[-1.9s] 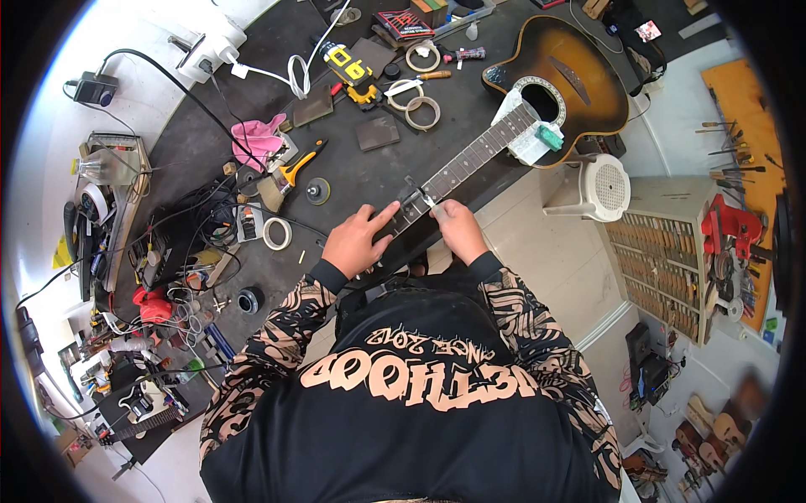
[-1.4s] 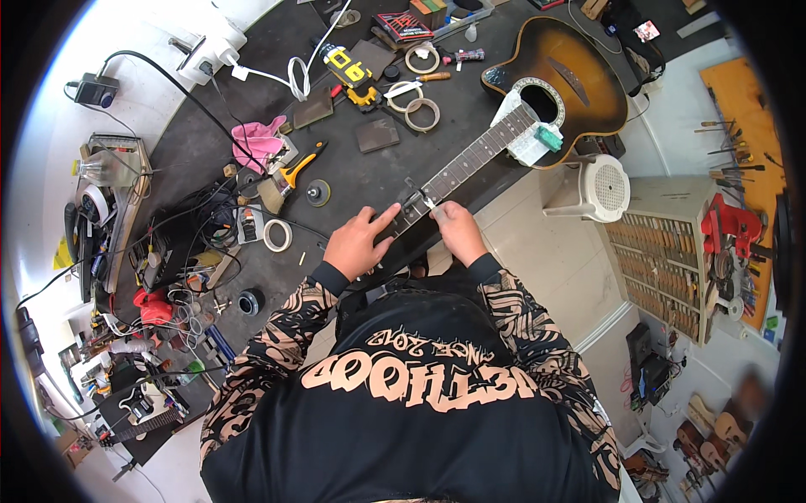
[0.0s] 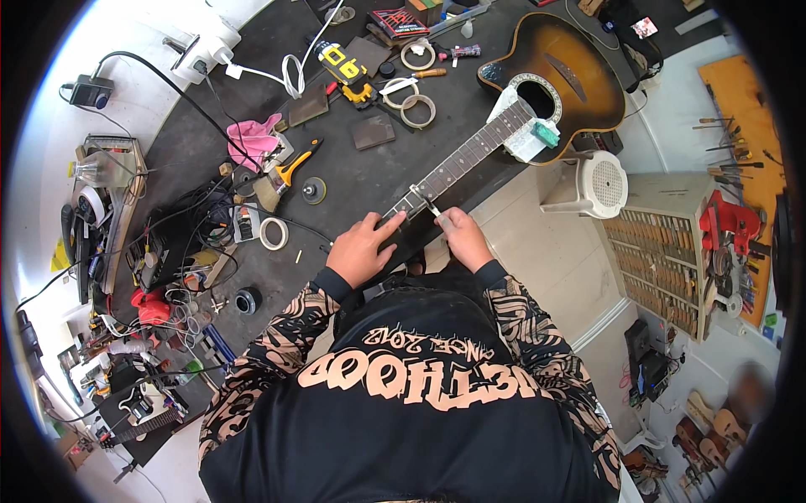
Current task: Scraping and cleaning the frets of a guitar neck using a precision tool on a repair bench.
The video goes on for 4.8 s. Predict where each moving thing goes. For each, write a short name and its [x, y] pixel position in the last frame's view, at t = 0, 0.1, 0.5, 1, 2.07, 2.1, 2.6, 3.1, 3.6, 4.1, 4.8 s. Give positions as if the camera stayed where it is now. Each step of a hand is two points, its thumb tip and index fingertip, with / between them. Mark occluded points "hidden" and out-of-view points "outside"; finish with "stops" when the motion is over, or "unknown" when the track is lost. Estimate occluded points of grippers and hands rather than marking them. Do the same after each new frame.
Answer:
black rotary tool: [390, 234] [389, 232] [394, 236] [375, 224] [400, 274] [400, 275] [397, 275] [369, 267] [316, 258] [359, 234] [381, 245]
thin metal fret guard: [431, 207] [432, 207] [433, 210] [434, 202] [462, 167] [461, 167] [469, 182] [470, 184] [471, 186] [420, 209] [425, 215]
green polishing compound block: [544, 133] [544, 133] [544, 133] [544, 133] [444, 208] [443, 209] [442, 215] [546, 131] stops
left hand: [390, 247]/[402, 211] [391, 247]/[403, 211] [392, 248]/[405, 213] [383, 237]/[385, 199] [418, 281]/[396, 237] [418, 281]/[396, 238] [417, 284]/[394, 243] [387, 279]/[352, 242] [321, 245]/[296, 210] [368, 248]/[365, 200] [383, 257]/[395, 222]
right hand: [441, 217]/[439, 223] [441, 218]/[439, 224] [442, 220]/[440, 225] [446, 215]/[443, 221] [452, 208]/[468, 190] [448, 209]/[465, 191] [450, 210]/[460, 196] [537, 130]/[553, 129] [481, 198]/[487, 200] [435, 223]/[435, 230] [435, 223]/[432, 230]

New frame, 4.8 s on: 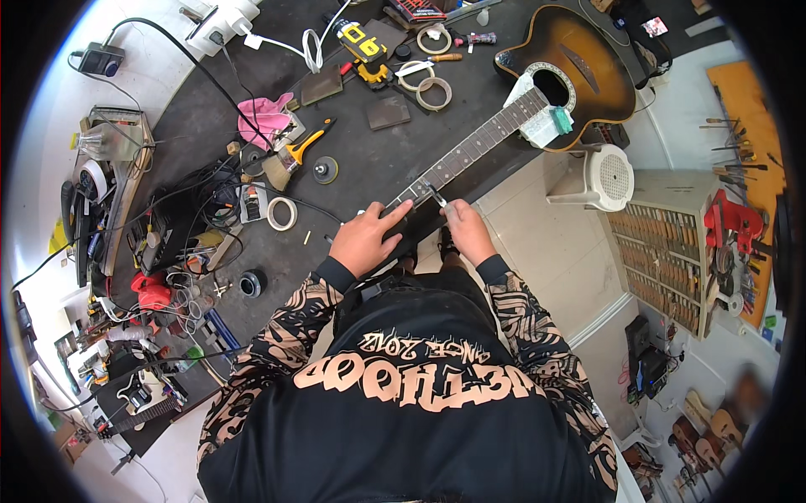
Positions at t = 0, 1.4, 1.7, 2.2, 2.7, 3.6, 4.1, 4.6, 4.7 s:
black rotary tool: [395, 225] [395, 223] [394, 220] [391, 218] [385, 211] [388, 213] [390, 215] [391, 217] [394, 225]
left hand: [396, 238]/[411, 201] [395, 236]/[406, 199] [394, 233]/[404, 196] [391, 231]/[401, 193] [386, 225]/[396, 187] [387, 226]/[399, 188] [388, 227]/[401, 189] [392, 231]/[405, 195] [393, 236]/[408, 200]

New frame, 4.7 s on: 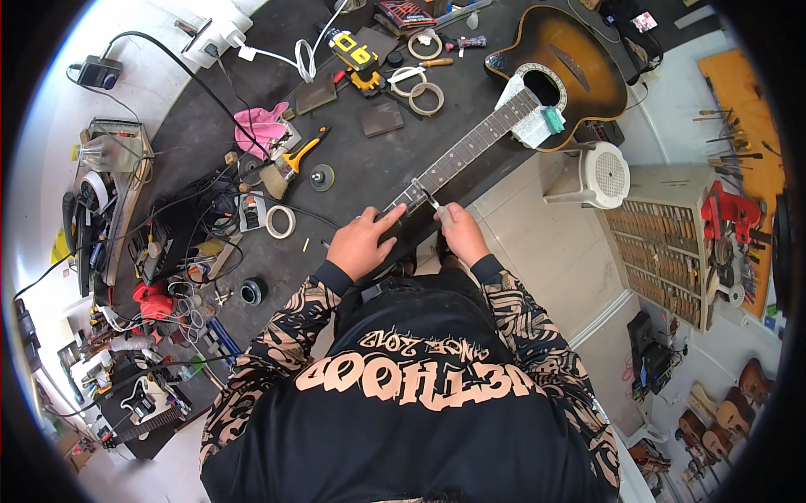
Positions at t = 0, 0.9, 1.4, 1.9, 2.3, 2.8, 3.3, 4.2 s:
black rotary tool: [390, 230] [394, 231] [387, 222] [370, 225] [381, 241] [384, 243] [382, 238] [377, 230]
left hand: [390, 241]/[403, 205] [393, 243]/[405, 206] [388, 235]/[397, 197] [375, 236]/[379, 198] [383, 253]/[393, 217] [383, 253]/[396, 218] [384, 251]/[394, 215] [379, 244]/[387, 205]

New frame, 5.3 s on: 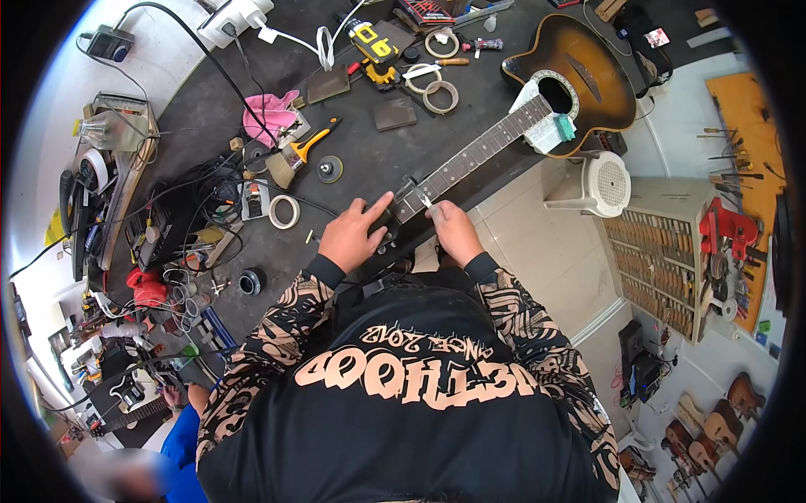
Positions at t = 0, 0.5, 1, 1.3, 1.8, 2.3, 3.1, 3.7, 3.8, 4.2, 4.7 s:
black rotary tool: [380, 219] [382, 221] [382, 222] [383, 223] [381, 223] [379, 220] [382, 220] [389, 228] [391, 235] [388, 233] [367, 228]
left hand: [382, 232]/[391, 194] [384, 236]/[393, 197] [383, 235]/[393, 197] [383, 236]/[393, 198] [382, 236]/[392, 198] [382, 233]/[390, 195] [383, 236]/[393, 198] [390, 244]/[402, 207] [391, 245]/[404, 209] [390, 245]/[403, 210] [373, 240]/[375, 200]

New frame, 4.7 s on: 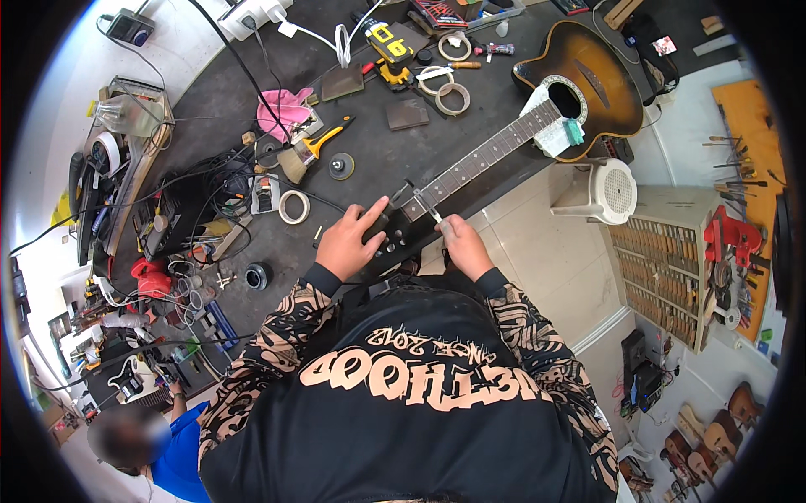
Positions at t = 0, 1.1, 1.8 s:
black rotary tool: [377, 225] [387, 239] [387, 243]
left hand: [382, 237]/[386, 197] [388, 254]/[400, 218] [388, 253]/[401, 218]

